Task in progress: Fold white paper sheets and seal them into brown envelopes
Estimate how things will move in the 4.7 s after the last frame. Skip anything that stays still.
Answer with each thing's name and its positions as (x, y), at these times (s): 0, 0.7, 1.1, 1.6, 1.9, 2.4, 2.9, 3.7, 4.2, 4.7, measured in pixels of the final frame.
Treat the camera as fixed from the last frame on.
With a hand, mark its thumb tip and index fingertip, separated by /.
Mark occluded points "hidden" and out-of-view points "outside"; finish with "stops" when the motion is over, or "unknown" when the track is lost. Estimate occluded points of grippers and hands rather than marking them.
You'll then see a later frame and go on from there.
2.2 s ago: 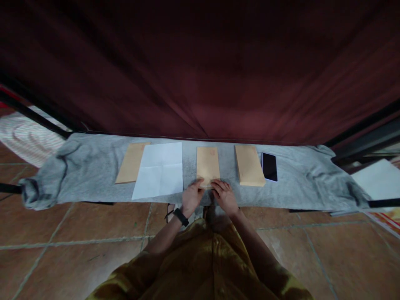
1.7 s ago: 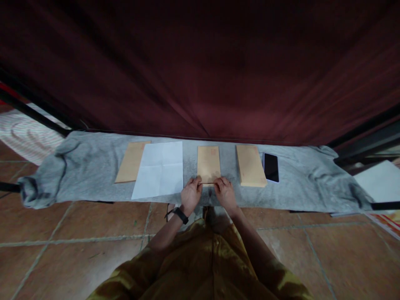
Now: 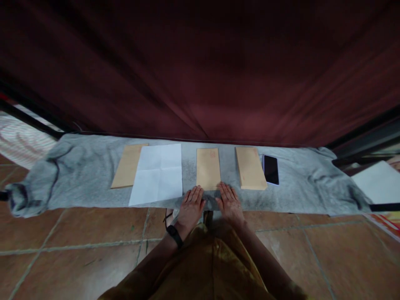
left hand: (203, 201)/(203, 190) (202, 202)/(203, 190) (203, 202)/(203, 190) (203, 202)/(203, 190) (201, 203)/(203, 191) (206, 203)/(207, 191) (213, 201)/(215, 188) (208, 204)/(202, 187) (207, 204)/(202, 187) (215, 203)/(213, 188)
right hand: (217, 199)/(218, 186) (200, 183)/(198, 173) (210, 178)/(211, 167) (214, 185)/(213, 173) (206, 203)/(203, 192) (211, 202)/(209, 191) (218, 202)/(212, 191) (209, 201)/(208, 189) (214, 201)/(212, 188) (217, 200)/(215, 187)

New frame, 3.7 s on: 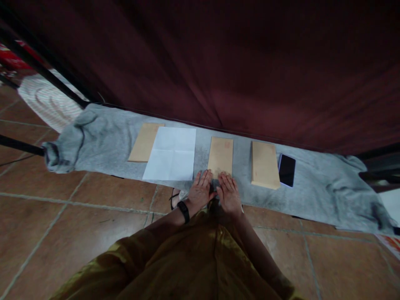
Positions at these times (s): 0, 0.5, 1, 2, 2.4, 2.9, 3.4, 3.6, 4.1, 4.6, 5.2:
brown envelope: (221, 157) (221, 157) (222, 157) (221, 157) (221, 157) (222, 158) (221, 158) (222, 157) (221, 157) (227, 153) (230, 157)
left hand: (216, 192)/(213, 175) (215, 192)/(213, 175) (224, 193)/(224, 178) (213, 189)/(212, 175) (221, 191)/(221, 178) (215, 190)/(213, 175) (212, 189)/(213, 175) (212, 188)/(212, 176) (211, 175)/(210, 162) (225, 173)/(222, 161) (226, 177)/(223, 174)
right hand: (219, 189)/(218, 177) (222, 190)/(222, 178) (226, 190)/(225, 177) (226, 188)/(227, 177) (227, 188)/(228, 177) (227, 190)/(227, 178) (219, 187)/(219, 176) (220, 189)/(219, 177) (221, 188)/(221, 177) (226, 181)/(226, 169) (230, 176)/(227, 178)

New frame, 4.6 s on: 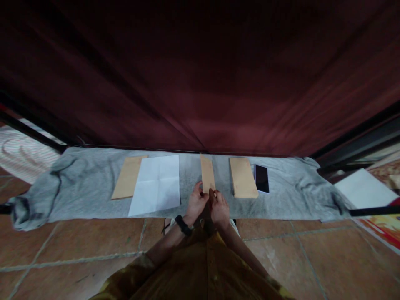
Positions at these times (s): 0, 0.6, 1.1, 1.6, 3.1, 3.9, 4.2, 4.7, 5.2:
brown envelope: (208, 174) (210, 178) (205, 182) (204, 182) (241, 176) stops
white paper sheet: (157, 184) (157, 184) (157, 184) (157, 184) (157, 184) (157, 184) (157, 184) (158, 186) (194, 188)
left hand: (208, 194)/(204, 182) (209, 198)/(207, 194) (200, 198)/(198, 192) (198, 199)/(195, 189) (239, 189)/(236, 182) (218, 196)/(221, 186) (142, 199)/(138, 192) (139, 207)/(134, 199) unknown
right hand: (211, 201)/(209, 189) (213, 196)/(211, 197) (216, 201)/(218, 196) (205, 202)/(204, 193) (259, 190)/(256, 185) (255, 197)/(256, 190) (210, 199)/(207, 197) unknown

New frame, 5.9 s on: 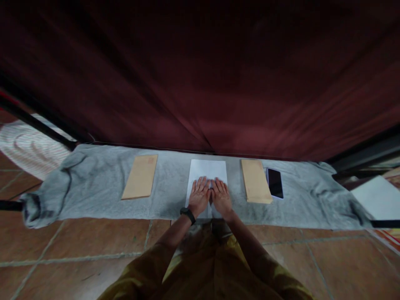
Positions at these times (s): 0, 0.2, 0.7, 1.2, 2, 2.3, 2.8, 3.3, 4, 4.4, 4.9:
white paper sheet: (208, 185) (208, 185) (208, 187) (208, 187) (208, 187) (209, 187) (209, 188) (207, 188) (205, 176) (211, 158) (210, 181)
left hand: (209, 191)/(210, 181) (207, 191)/(208, 181) (197, 192)/(191, 181) (208, 179)/(212, 169) (196, 182)/(192, 171) (200, 215)/(201, 199) (194, 208)/(193, 196) (195, 184)/(192, 185) (188, 172)/(186, 168) (191, 165)/(188, 161) (189, 191)/(191, 186)
right hand: (213, 191)/(212, 181) (213, 191)/(213, 181) (222, 193)/(223, 183) (211, 177)/(211, 170) (218, 178)/(219, 170) (221, 204)/(220, 192) (227, 208)/(227, 196) (224, 185)/(225, 188) (233, 175)/(233, 173) (233, 163)/(232, 158) (228, 190)/(227, 187)

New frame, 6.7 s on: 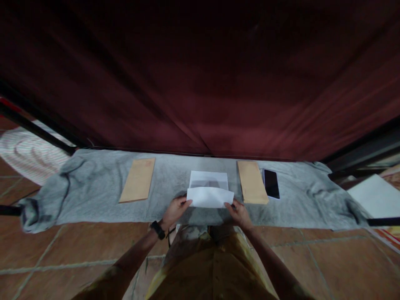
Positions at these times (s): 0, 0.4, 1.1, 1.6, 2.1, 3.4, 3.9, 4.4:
left hand: (192, 203)/(194, 204) (192, 195)/(190, 200) (191, 189)/(188, 192) (192, 186)/(189, 187) (192, 184)/(188, 185) (192, 187)/(188, 189) stops
right hand: (226, 205)/(225, 204) (225, 196)/(228, 200) (227, 192)/(228, 194) (227, 189)/(229, 190) (227, 187)/(230, 188) (227, 186)/(230, 187) (224, 187)/(227, 183) (210, 192)/(211, 183)

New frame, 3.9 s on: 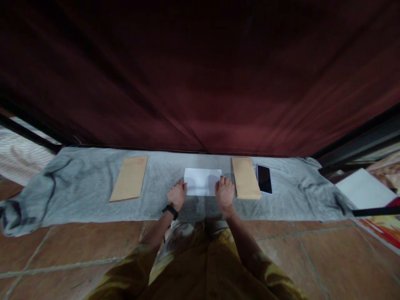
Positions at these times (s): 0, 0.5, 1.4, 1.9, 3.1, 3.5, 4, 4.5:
left hand: (185, 185)/(181, 185) (185, 185)/(182, 185) (202, 195)/(207, 183) (204, 199)/(203, 185) (191, 198)/(189, 186) (201, 187)/(202, 176) (201, 186)/(201, 175) (198, 187)/(197, 176)
right hand: (218, 183)/(220, 179) (203, 189)/(205, 179) (205, 191)/(205, 179) (204, 190)/(205, 180) (198, 184)/(198, 176) (206, 185)/(206, 176) stops

